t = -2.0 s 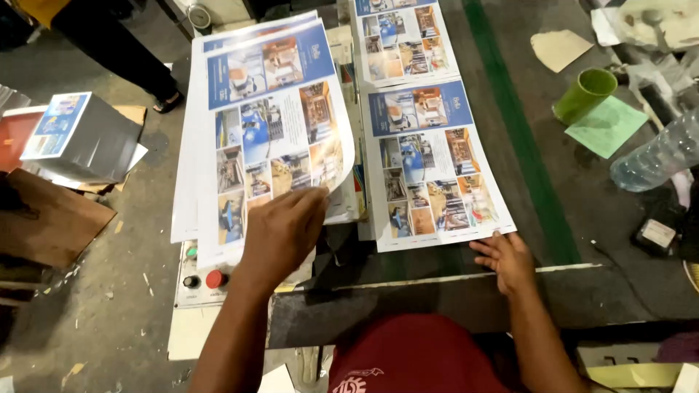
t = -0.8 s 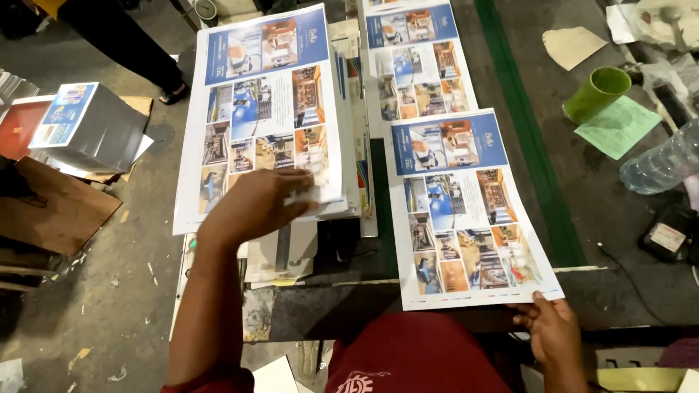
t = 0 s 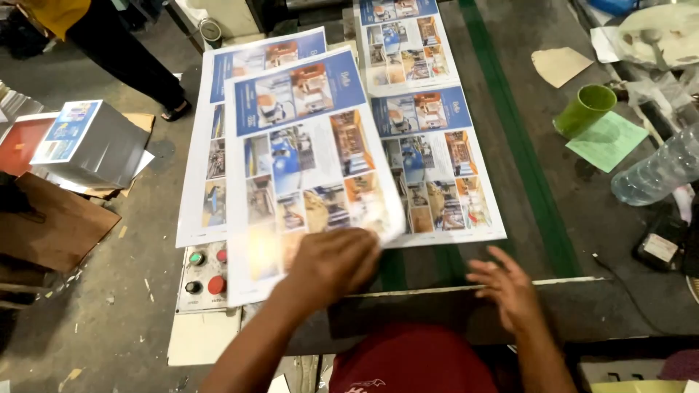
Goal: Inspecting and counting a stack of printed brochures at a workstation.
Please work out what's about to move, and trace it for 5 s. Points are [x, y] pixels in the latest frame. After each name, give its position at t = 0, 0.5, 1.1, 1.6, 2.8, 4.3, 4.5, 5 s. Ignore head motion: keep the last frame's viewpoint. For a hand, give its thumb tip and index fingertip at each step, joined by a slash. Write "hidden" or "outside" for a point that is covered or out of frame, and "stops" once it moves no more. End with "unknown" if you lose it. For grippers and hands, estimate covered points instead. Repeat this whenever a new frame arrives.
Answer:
printed brochure sheet: [308, 166] [390, 190] [458, 217] [439, 191] [398, 38] [398, 38] [398, 38] hidden
printed brochure sheet: [218, 142] [218, 142] [269, 126] [284, 148] [455, 200] [407, 76] stops
printed brochure sheet: hidden hidden hidden hidden [266, 132] [388, 190] [435, 198] [446, 220]
left hand: [372, 245]/[370, 237] [357, 241]/[360, 233] [298, 200]/[306, 185] [336, 213]/[335, 205] [315, 228]/[311, 192] [360, 249]/[364, 242] [328, 232]/[315, 187] [283, 182]/[283, 186]
right hand: [493, 265]/[491, 249] [496, 262]/[489, 251] [531, 304]/[525, 296] [498, 262]/[493, 254] [539, 292]/[534, 281] [493, 261]/[485, 250] [522, 278]/[515, 271] [519, 301]/[513, 295]

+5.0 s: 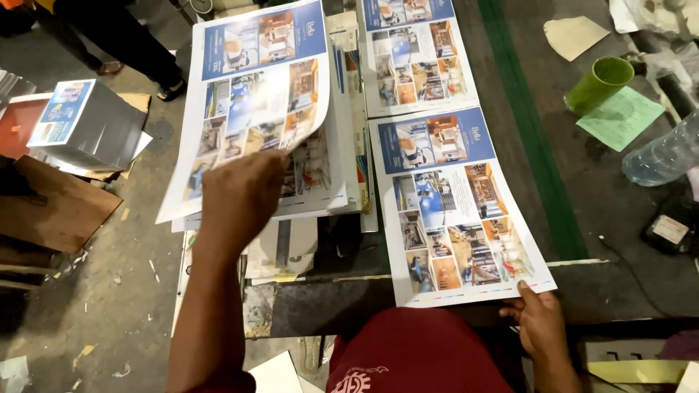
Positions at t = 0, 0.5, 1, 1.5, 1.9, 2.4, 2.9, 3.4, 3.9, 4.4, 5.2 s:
printed brochure sheet: [450, 203] [439, 158] [402, 14] [402, 14] [402, 14] [402, 14] [402, 14] [402, 14] hidden hidden hidden
printed brochure sheet: [253, 111] [287, 137] [353, 160] [460, 194] [448, 205] [437, 155] [417, 54] stops
printed brochure sheet: hidden [240, 123] [240, 123] [240, 123] [259, 117] [273, 154] [348, 171] [460, 195] [448, 198] [430, 151] [430, 151]
printed brochure sheet: hidden hidden hidden hidden hidden [236, 126] [236, 126] [236, 126] [259, 116] [254, 160] [332, 184]
left hand: [280, 164]/[280, 168] [347, 209]/[343, 205] [441, 283]/[429, 237] [317, 215]/[310, 180] [289, 175]/[290, 177] [349, 214]/[345, 209] [436, 272]/[430, 242] [317, 217]/[309, 177] [294, 174]/[295, 168] [334, 212]/[329, 209] [408, 274]/[402, 241]
right hand: [522, 284]/[515, 278] [506, 238]/[506, 228] [459, 241]/[444, 228] [534, 273]/[529, 264] [521, 287]/[513, 279] [505, 240]/[506, 227] [465, 241]/[454, 237] [536, 272]/[532, 263] [513, 277]/[507, 270] [505, 250]/[518, 236] [455, 236]/[442, 234]

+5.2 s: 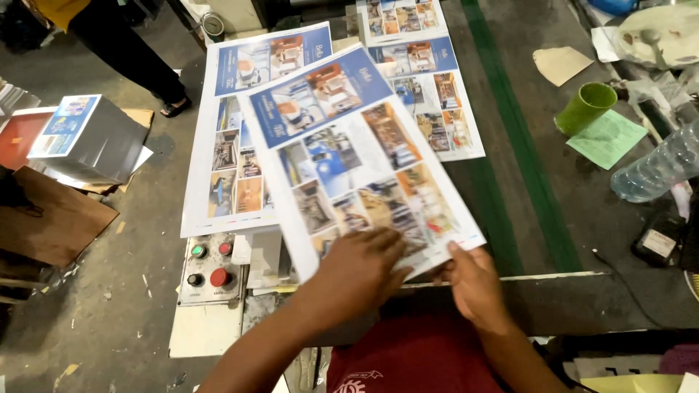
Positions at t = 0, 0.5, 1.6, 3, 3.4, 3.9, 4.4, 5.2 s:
printed brochure sheet: [352, 166] [456, 216] [429, 11] [429, 11] [429, 11] [429, 11] hidden hidden
printed brochure sheet: [235, 136] [235, 136] [302, 119] [439, 155] [449, 36] stops
printed brochure sheet: hidden hidden hidden [291, 124] [385, 135] [452, 192] [448, 202] [431, 30]
printed brochure sheet: hidden hidden hidden hidden [246, 151] [246, 151] [290, 133] [380, 149]
left hand: [408, 277]/[403, 244] [325, 229]/[308, 182] [313, 208]/[314, 195] [305, 236]/[304, 220] [402, 248]/[401, 227] [334, 236]/[316, 211] [309, 218]/[306, 216] [403, 246]/[401, 230]
right hand: [453, 245]/[440, 243] [538, 292]/[535, 281] [434, 246]/[427, 230] [476, 224]/[469, 221] [430, 250]/[422, 232] [507, 281]/[500, 273] [494, 290]/[489, 281] [427, 260]/[422, 234]

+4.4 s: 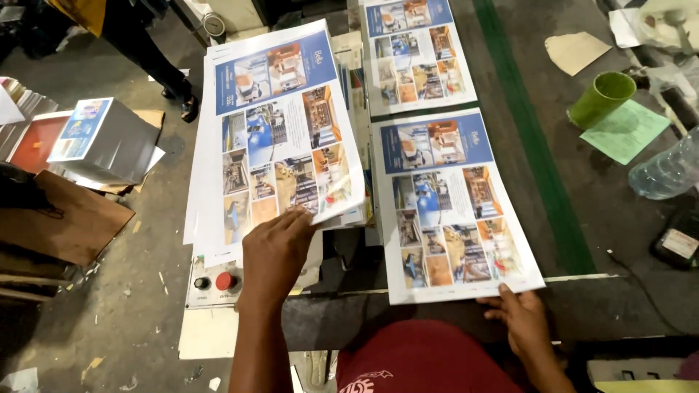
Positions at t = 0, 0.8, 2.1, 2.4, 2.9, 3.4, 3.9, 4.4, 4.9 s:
printed brochure sheet: [448, 203] [407, 32] [407, 32] [407, 32] [407, 32] [407, 32] hidden hidden hidden
printed brochure sheet: [282, 136] [357, 159] [448, 181] [409, 43] stops
printed brochure sheet: hidden [245, 155] [281, 139] [295, 161] [414, 184] [464, 219] [447, 188] [430, 91] [430, 91]
printed brochure sheet: hidden hidden hidden hidden [268, 136] [268, 136] [270, 138] [340, 183] [431, 211]
left hand: [308, 220]/[305, 218] [403, 248]/[401, 231] [305, 230]/[303, 219] [342, 239]/[339, 226] [358, 240]/[351, 224] [309, 239]/[296, 214] [292, 215]/[288, 211] [417, 274]/[412, 259] [322, 255]/[302, 215]
right hand: [503, 287]/[499, 278] [431, 260]/[426, 232] [489, 248]/[486, 238] [475, 256]/[471, 240] [503, 260]/[497, 248] [526, 307]/[520, 298] [494, 257]/[490, 249] [452, 267]/[442, 245] [527, 289]/[520, 284]

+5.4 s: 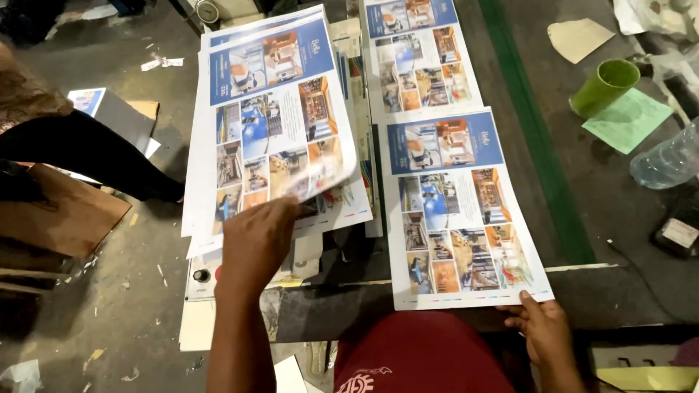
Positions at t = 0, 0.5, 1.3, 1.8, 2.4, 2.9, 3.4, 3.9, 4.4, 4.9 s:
printed brochure sheet: [459, 205] [443, 166] [407, 27] [407, 27] [407, 27] [407, 27] [407, 27] hidden hidden hidden
printed brochure sheet: [275, 126] [269, 123] [413, 185] [467, 210] [442, 166] [421, 69] stops
printed brochure sheet: hidden hidden [258, 146] [275, 134] [265, 133] [369, 179] [467, 207] [457, 214] [433, 52] [433, 52]
printed brochure sheet: hidden hidden hidden hidden hidden [247, 163] [247, 163] [278, 147] [281, 162] [381, 178]
left hand: [289, 210]/[292, 205] [283, 216]/[287, 201] [345, 249]/[336, 226] [298, 216]/[297, 209] [269, 213]/[270, 198] [433, 283]/[432, 258] [319, 241]/[307, 210] [312, 227]/[314, 214] [316, 234]/[317, 220] [381, 265]/[381, 238]
right hand: [523, 294]/[516, 288] [512, 239]/[506, 233] [513, 264]/[503, 259] [535, 301]/[527, 295] [510, 238]/[506, 231] [460, 248]/[448, 235] [546, 284]/[540, 271] [513, 290]/[508, 279] [490, 266]/[490, 251] [478, 256]/[468, 246]

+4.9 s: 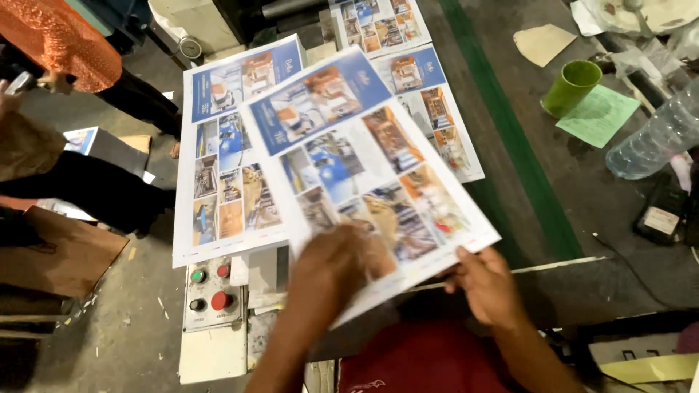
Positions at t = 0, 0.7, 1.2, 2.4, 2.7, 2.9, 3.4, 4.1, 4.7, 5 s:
printed brochure sheet: [358, 183] [448, 211] [426, 168] [397, 90] [397, 90] [397, 90] [397, 90] [397, 90] hidden hidden
printed brochure sheet: [232, 153] [240, 144] [245, 161] [452, 210] [435, 208] [427, 188] [376, 36] stops
printed brochure sheet: hidden hidden hidden [257, 145] [257, 145] [257, 145] [257, 145] [306, 162] [445, 174] [440, 185]
printed brochure sheet: hidden hidden hidden hidden hidden hidden hidden [209, 156] [209, 156] [244, 135]
left hand: [364, 267]/[362, 241] [269, 211]/[270, 207] [297, 239]/[294, 229] unknown
right hand: [463, 251]/[453, 243] [524, 292]/[518, 284] [491, 238]/[485, 237] [550, 291]/[544, 280] [530, 285]/[524, 275] [516, 265]/[512, 255] [496, 247]/[497, 232] [414, 249]/[401, 229] [524, 258]/[519, 253] [503, 250]/[499, 244]

